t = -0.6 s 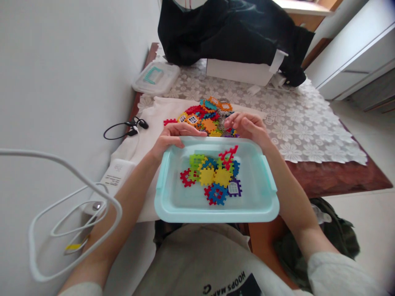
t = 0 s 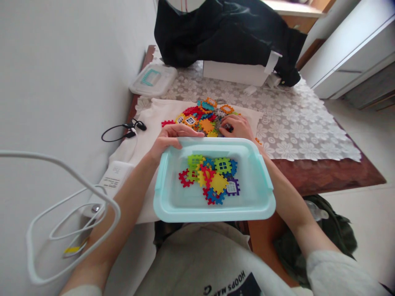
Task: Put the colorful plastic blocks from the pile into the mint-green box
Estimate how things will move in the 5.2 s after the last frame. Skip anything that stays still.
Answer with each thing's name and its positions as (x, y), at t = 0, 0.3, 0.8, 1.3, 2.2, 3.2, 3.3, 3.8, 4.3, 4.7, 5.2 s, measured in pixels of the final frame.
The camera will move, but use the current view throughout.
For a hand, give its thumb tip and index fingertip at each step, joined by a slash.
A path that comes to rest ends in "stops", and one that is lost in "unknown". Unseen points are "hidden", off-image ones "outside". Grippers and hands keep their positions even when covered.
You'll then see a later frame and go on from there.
gray block with white arched window: (223, 126) (227, 123) (235, 144) (237, 147) (228, 177) stops
plain gray square block: hidden hidden hidden hidden hidden hidden hidden (223, 128) (225, 129) (245, 118) (225, 164)
right hand: (221, 128)/(220, 129) (235, 115)/(232, 118) (241, 135)/(236, 135) (236, 138)/(233, 142) (219, 132)/(220, 131) (217, 132)/(221, 132) (219, 133)/(221, 132) (219, 133)/(221, 133) (220, 128)/(224, 129) (249, 112)/(244, 116) (231, 116)/(223, 122)

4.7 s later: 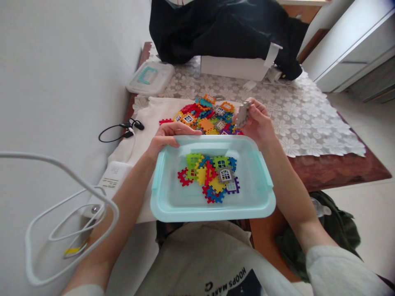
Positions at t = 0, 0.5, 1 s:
plain gray square block: (242, 114) (223, 162) (215, 163)
right hand: (247, 108)/(242, 113) (229, 113)/(221, 119) (211, 132)/(210, 128)

